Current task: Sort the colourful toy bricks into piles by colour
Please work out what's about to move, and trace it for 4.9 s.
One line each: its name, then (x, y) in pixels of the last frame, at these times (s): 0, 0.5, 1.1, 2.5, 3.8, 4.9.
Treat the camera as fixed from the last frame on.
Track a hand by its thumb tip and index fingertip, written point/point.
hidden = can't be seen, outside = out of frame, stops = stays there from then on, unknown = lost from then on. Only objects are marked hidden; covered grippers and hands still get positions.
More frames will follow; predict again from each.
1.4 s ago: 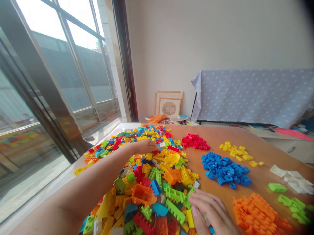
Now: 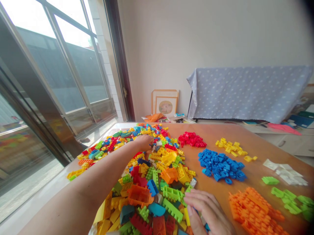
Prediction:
right hand: (191, 207)/(187, 202) (190, 210)/(185, 205) (191, 209)/(186, 203) (195, 206)/(189, 200) (194, 186)/(192, 174) (194, 181)/(190, 176)

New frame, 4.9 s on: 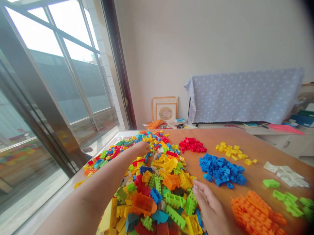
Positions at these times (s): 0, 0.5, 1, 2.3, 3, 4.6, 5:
small pink-red brick: hidden hidden hidden hidden hidden (155, 149) (180, 171)
left hand: (152, 151)/(152, 148) (150, 151)/(150, 148) (148, 148)/(147, 145) (146, 153)/(145, 149) (145, 151)/(144, 148) (157, 147)/(157, 148) (185, 171)/(184, 168)
right hand: (195, 187)/(192, 182) (194, 189)/(192, 183) (194, 190)/(192, 183) (192, 193)/(190, 187) (192, 193)/(189, 187) (192, 194)/(189, 186) (201, 192)/(197, 177)

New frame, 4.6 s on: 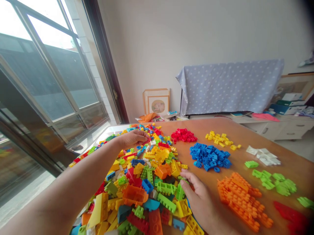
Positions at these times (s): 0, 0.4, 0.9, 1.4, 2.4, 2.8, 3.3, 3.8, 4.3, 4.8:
small pink-red brick: (146, 142) (170, 161) (189, 177) (255, 203) hidden hidden hidden hidden hidden hidden
left hand: (148, 140)/(149, 140) (175, 160)/(174, 158) (197, 186)/(196, 182) (199, 191)/(189, 179) (177, 188)/(169, 171) (172, 189)/(167, 173) (163, 183)/(160, 175) (169, 207)/(167, 188) (127, 169)/(128, 163) (124, 164)/(125, 160)
right hand: (182, 181)/(180, 174) (190, 179)/(186, 165) (193, 177)/(189, 172) (265, 191)/(250, 182) (300, 202)/(291, 201) (298, 194)/(284, 184) (201, 197)/(193, 191) (169, 205)/(163, 206) (191, 182)/(191, 180) (187, 182)/(188, 180)

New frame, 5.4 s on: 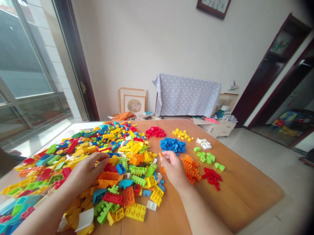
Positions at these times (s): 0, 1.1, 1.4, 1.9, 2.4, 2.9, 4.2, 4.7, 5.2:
bunch of long orange bricks: (191, 168) (191, 168) (191, 168) (191, 168) (180, 168) (175, 165) (112, 171) stops
long orange studded brick: hidden hidden hidden hidden hidden (178, 193) (178, 193) (178, 193) (168, 179)
left hand: (109, 162)/(108, 160) (107, 162)/(109, 162) (106, 158)/(106, 156) (97, 149)/(98, 148) (102, 147)/(103, 147) (101, 151)/(102, 151) (110, 158)/(110, 157) (108, 160)/(109, 158) (104, 159)/(107, 159)
right hand: (160, 158)/(161, 156) (159, 163)/(157, 161) (155, 168)/(151, 162) (184, 153)/(186, 142) (176, 175)/(178, 157) (177, 171)/(172, 160) (176, 190)/(175, 163) (173, 181)/(175, 163) (168, 172)/(168, 163)

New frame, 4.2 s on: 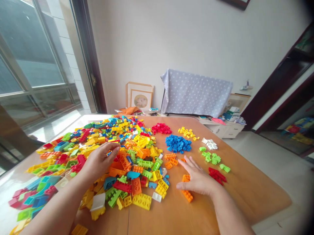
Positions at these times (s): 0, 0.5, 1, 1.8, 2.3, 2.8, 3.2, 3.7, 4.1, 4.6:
long orange studded brick: (186, 189) (186, 189) (175, 174) (178, 179) hidden hidden hidden hidden hidden hidden
left hand: (120, 150)/(120, 148) (119, 151)/(119, 149) (115, 149)/(117, 149) (116, 150)/(118, 151) (115, 148)/(117, 148) (118, 150)/(118, 149) (118, 150)/(119, 149) (118, 149)/(119, 147) (144, 199)/(151, 174) (134, 175)/(140, 172)
right hand: (180, 185)/(180, 160) (178, 177)/(180, 159) (173, 168)/(173, 159) (173, 158)/(171, 154) (139, 138)/(136, 136) (175, 175)/(182, 169) (171, 165)/(173, 158) (169, 162)/(167, 151) (167, 164)/(165, 155) (169, 164)/(167, 161)

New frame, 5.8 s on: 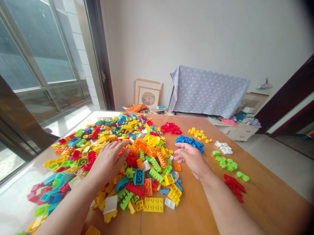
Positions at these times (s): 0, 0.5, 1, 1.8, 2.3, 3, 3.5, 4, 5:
left hand: (129, 152)/(130, 144) (123, 144)/(123, 135) (74, 119)/(79, 120) (36, 136)/(46, 138) (50, 134)/(63, 139) (79, 139)/(82, 137) (86, 141)/(88, 140) (87, 143)/(93, 140) (89, 147)/(93, 144)
right hand: (178, 151)/(175, 146) (182, 167)/(182, 169) (159, 154)/(158, 146) (138, 162)/(139, 146) (120, 161)/(123, 147) (107, 174)/(110, 155) (114, 170)/(113, 157) (115, 169)/(114, 156) (117, 167)/(116, 155)

